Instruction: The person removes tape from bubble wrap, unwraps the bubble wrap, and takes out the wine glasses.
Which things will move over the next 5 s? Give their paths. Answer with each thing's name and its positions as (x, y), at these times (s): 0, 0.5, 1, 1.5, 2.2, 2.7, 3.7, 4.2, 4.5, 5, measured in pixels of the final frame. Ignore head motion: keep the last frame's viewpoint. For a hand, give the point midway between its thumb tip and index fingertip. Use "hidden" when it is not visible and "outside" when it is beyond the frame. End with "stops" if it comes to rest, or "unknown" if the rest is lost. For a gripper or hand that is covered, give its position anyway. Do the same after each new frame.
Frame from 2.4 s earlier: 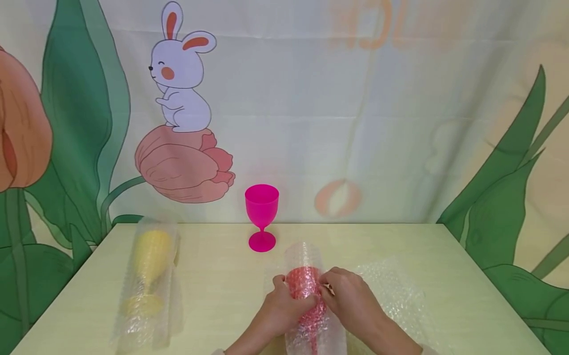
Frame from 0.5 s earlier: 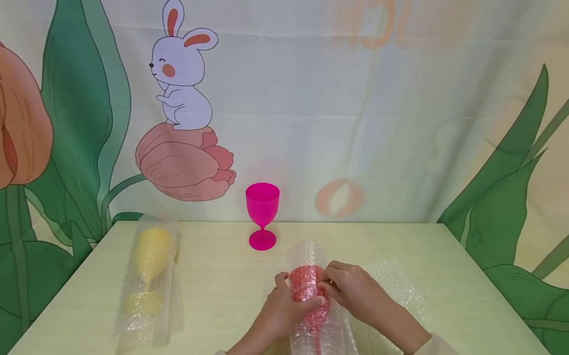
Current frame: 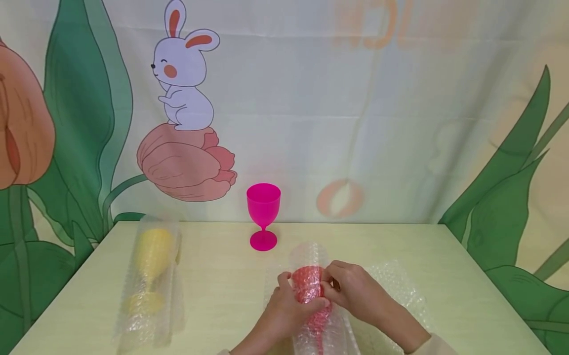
red plastic wine glass: (314, 308) (315, 308) (315, 307) (316, 307) (319, 307) (320, 307) (323, 306) (324, 306) stops
clear bubble wrap sheet: (317, 305) (318, 305) (318, 304) (320, 304) (323, 304) (324, 304) (326, 303) (327, 303) stops

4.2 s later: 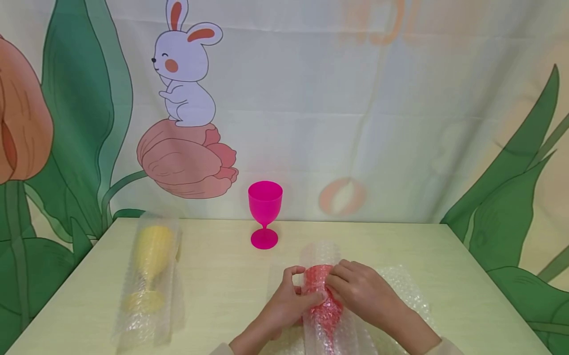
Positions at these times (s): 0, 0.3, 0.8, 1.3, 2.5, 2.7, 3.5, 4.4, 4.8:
small piece of clear tape: hidden hidden hidden hidden (338, 278) (339, 278) (348, 270) (381, 258) (391, 265)
left hand: (305, 270) (307, 268) (310, 269) (314, 269) (318, 269) (319, 270) (317, 271) stops
right hand: (316, 274) (320, 270) (325, 270) (331, 269) (325, 273) (326, 269) (339, 260) (360, 258) (369, 262)

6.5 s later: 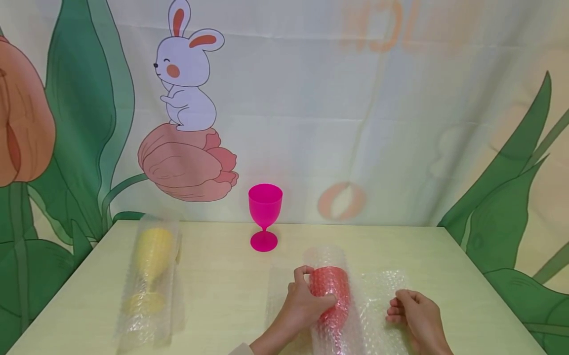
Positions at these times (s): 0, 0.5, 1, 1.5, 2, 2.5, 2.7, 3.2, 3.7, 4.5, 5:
red plastic wine glass: (333, 309) (332, 311) (332, 312) (331, 311) (328, 311) (325, 311) (323, 311) (322, 309) (325, 309) (321, 309) (318, 306)
right hand: (377, 280) (377, 285) (355, 293) (347, 299) (349, 298) (349, 298) (352, 299) (357, 301) (361, 298) (367, 297) (368, 295)

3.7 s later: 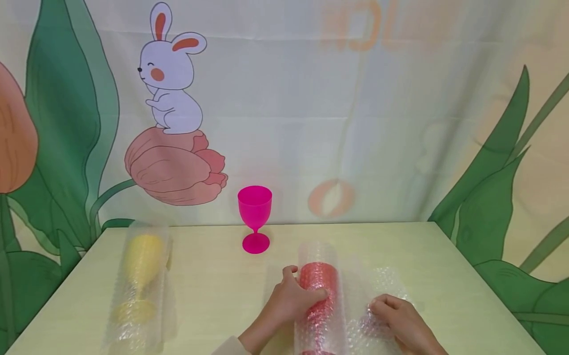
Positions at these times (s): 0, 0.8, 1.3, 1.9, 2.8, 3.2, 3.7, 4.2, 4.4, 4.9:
red plastic wine glass: (318, 306) (314, 306) (311, 303) (310, 303) (305, 303) (309, 303) (308, 302) (302, 301) (303, 300) (306, 299)
clear bubble wrap sheet: (336, 305) (336, 305) (337, 303) (337, 303) (338, 305) (343, 305) (344, 304) (341, 305) (343, 304) (348, 304)
left hand: (302, 269) (311, 265) (304, 265) (305, 265) (297, 264) (299, 264) (308, 260) (291, 261) stops
right hand: (354, 293) (360, 292) (361, 290) (361, 290) (367, 293) (376, 294) (374, 293) (370, 290) (375, 290) (383, 290)

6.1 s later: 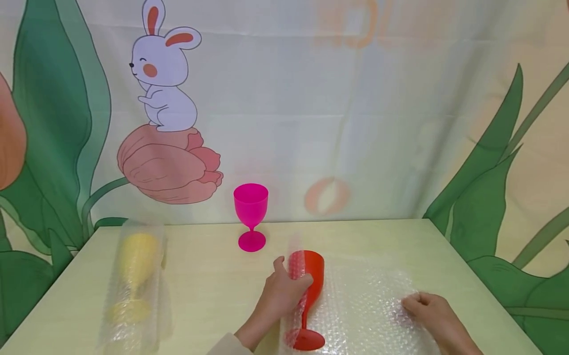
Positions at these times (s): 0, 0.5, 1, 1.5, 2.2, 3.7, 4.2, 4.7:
red plastic wine glass: (306, 297) (303, 298) (304, 298) (303, 298) (302, 298) (294, 298) (289, 298) (289, 298)
clear bubble wrap sheet: (350, 303) (348, 302) (348, 302) (348, 302) (349, 303) (344, 303) (338, 303) (336, 304)
left hand: (287, 258) (284, 261) (285, 262) (296, 259) (298, 263) (292, 266) (286, 266) (286, 265)
right hand: (383, 289) (378, 284) (378, 283) (380, 281) (382, 274) (349, 285) (341, 286) (341, 289)

